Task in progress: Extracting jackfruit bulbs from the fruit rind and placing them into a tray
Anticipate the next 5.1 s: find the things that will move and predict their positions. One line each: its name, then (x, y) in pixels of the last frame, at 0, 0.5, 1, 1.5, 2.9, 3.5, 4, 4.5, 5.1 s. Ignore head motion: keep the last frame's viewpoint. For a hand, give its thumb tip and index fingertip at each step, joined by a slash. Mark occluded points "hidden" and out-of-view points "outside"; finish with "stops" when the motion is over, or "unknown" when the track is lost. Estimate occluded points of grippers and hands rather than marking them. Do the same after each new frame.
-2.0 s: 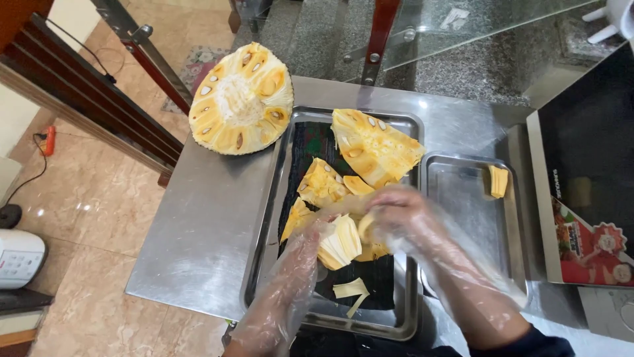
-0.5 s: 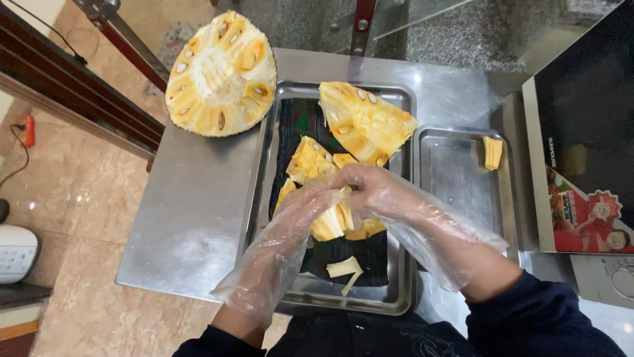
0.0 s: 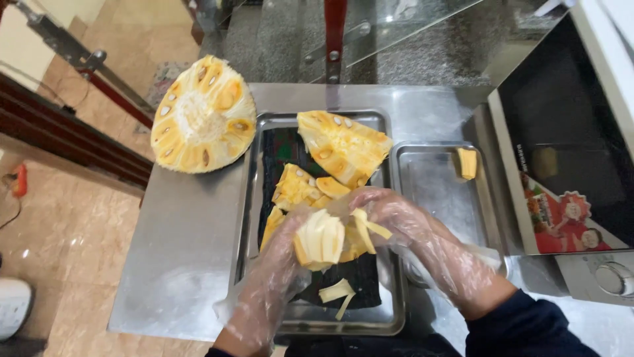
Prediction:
pale fibrous jackfruit chunk: (320, 239) (307, 225) (312, 222) (317, 230) (310, 232) (314, 227) (315, 222) (320, 227) (322, 221)
thin yellow jackfruit strips: (367, 228) (412, 192) (448, 163) stops
left hand: (315, 210)/(323, 215) (283, 204)/(307, 196) (284, 205)/(311, 194) (295, 200)/(324, 207) (295, 220)/(311, 202) (299, 211)/(309, 195) (298, 193)/(314, 188) (302, 189)/(333, 202) (293, 197)/(316, 193)
right hand: (371, 219)/(352, 206) (465, 154)/(457, 152) (450, 145)/(448, 149) (340, 227)/(323, 213) (331, 235)/(328, 222) (333, 232)/(330, 217) (341, 220)/(337, 197) (337, 222)/(320, 214) (342, 218)/(326, 197)

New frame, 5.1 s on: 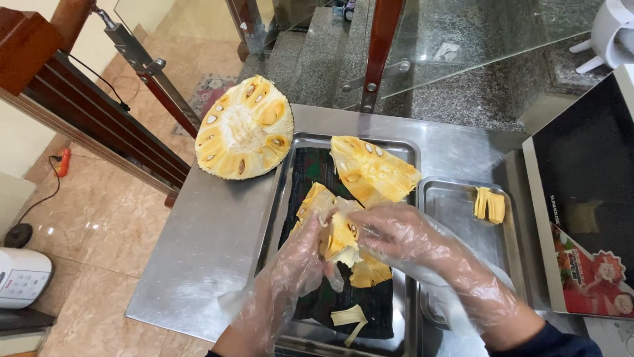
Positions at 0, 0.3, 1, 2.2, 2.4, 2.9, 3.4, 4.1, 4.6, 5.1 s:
pale fibrous jackfruit chunk: (343, 239) (341, 240) (338, 228) (335, 215) (336, 216) (336, 214) (340, 231) (343, 224) (334, 226) (351, 234)
small yellow jackfruit bulb: hidden hidden (340, 208) (353, 192) (359, 195) (366, 194) (349, 207) hidden hidden (359, 211)
left hand: (320, 212)/(340, 211) (334, 223)/(341, 209) (338, 220)/(341, 192) (336, 234)/(329, 181) (330, 238)/(330, 186) (327, 237)/(333, 184) (340, 217)/(344, 194) (335, 204)/(334, 199) (327, 208)/(325, 203) (354, 214)/(353, 209)
right hand: (363, 239)/(350, 217) (359, 231)/(350, 208) (355, 218)/(345, 188) (365, 192)/(354, 174) (372, 194)/(360, 175) (378, 200)/(370, 174) (365, 203)/(361, 180) (367, 211)/(366, 198) (388, 213)/(386, 191) (364, 220)/(357, 197)

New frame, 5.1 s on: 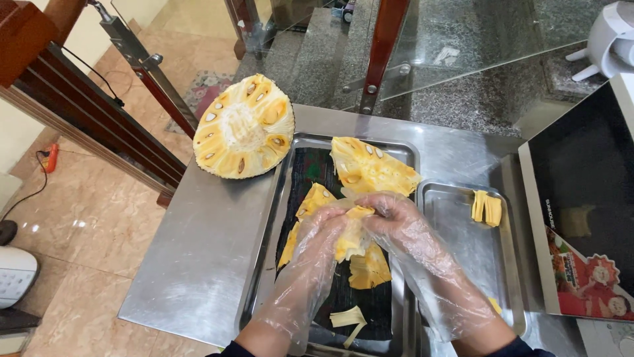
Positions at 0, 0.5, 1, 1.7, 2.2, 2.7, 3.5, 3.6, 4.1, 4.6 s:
pale fibrous jackfruit chunk: (352, 235) (363, 244) (365, 250) (366, 254) (353, 250) (352, 263) (367, 277) (364, 274) (359, 269) (357, 259)
small yellow jackfruit bulb: (360, 212) (368, 217) (365, 225) (365, 228) (380, 222) (470, 197) (479, 194) (493, 193) (476, 209) (471, 204)
left hand: (356, 216)/(354, 210) (356, 218)/(358, 215) (355, 228)/(363, 226) (352, 230)/(358, 233) (337, 218)/(342, 219) (349, 219)/(351, 215) (373, 234)/(378, 233) (367, 233)/(373, 228) (360, 224)/(357, 223) (357, 217)/(355, 218)
right hand: (364, 222)/(357, 199) (372, 229)/(360, 209) (375, 233)/(362, 222) (377, 237)/(361, 228) (391, 229)/(386, 218) (472, 212)/(477, 200) (472, 205)/(483, 196) (489, 200)/(497, 191) (477, 225)/(474, 216) (481, 209)/(492, 191)

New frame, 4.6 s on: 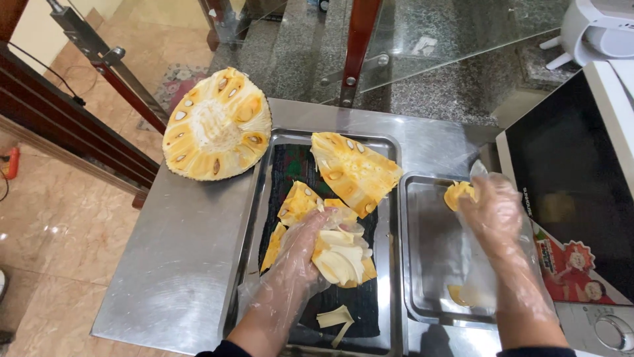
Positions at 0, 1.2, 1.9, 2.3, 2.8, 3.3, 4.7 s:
pale fibrous jackfruit chunk: (340, 257) (341, 236) (319, 220) (317, 212) (315, 206) (316, 207) (315, 213)
left hand: (339, 214)/(337, 214) (302, 223)/(328, 213) (299, 207)/(310, 200) (306, 211)/(307, 197) (305, 209)/(300, 192) (307, 215)/(299, 195) (284, 201)/(308, 193)
right hand: (462, 199)/(471, 180) (357, 237)/(347, 217) (334, 229)/(330, 209) (329, 224)/(328, 207) (332, 217)/(335, 201) (333, 224)/(334, 216) (327, 234)/(322, 198)

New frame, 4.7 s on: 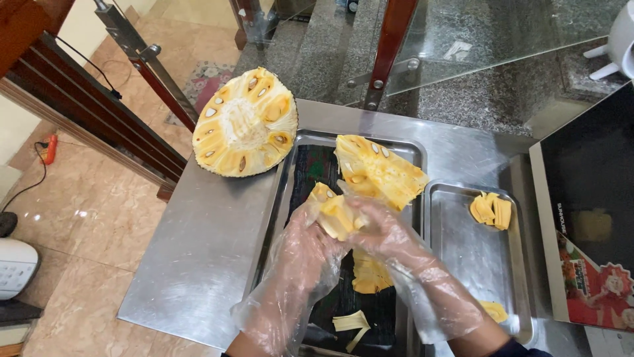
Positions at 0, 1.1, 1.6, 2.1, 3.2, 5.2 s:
pale fibrous jackfruit chunk: (339, 218) (336, 210) (333, 228) (345, 229) (346, 217) (312, 288)
yellow jackfruit bulb with white fibers: (335, 213) (332, 206) (328, 229) (324, 241) (266, 219) (294, 225)
left hand: (309, 204)/(332, 196) (338, 225)/(330, 191) (331, 242)/(329, 196) (322, 253)/(332, 214) (260, 223)/(272, 207) (299, 243)/(291, 214)
right hand: (350, 240)/(346, 203) (337, 231)/(338, 205) (348, 246)/(338, 220) (369, 243)/(348, 231) (370, 233)/(350, 216) (317, 252)/(320, 205)

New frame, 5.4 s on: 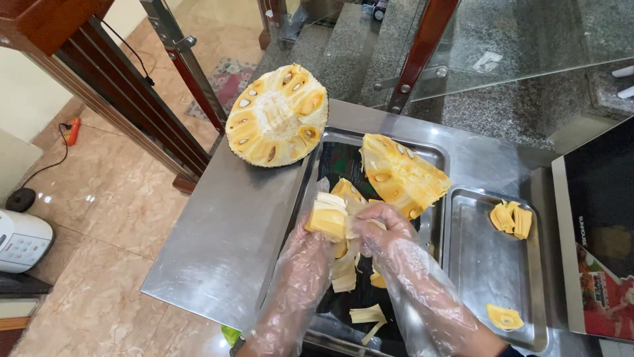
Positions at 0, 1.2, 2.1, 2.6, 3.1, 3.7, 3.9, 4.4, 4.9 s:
yellow jackfruit bulb with white fibers: (327, 218) (336, 229) (349, 229) (336, 242) (348, 250) (357, 253) (359, 236) (350, 235) (345, 230)
left hand: (322, 233)/(319, 209) (324, 230)/(322, 209) (347, 249)/(338, 210) (335, 265)/(327, 192) (354, 265)/(346, 192) (359, 268)/(356, 197) (358, 254)/(337, 188) (363, 255)/(360, 209) (357, 244)/(352, 207)
right hand: (353, 223)/(360, 221) (393, 222)/(397, 215) (381, 242)/(371, 238) (392, 231)/(395, 233) (365, 248)/(361, 245) (377, 249)/(373, 247) (380, 243)/(377, 240) (370, 237)/(367, 234) (369, 233)/(364, 227)

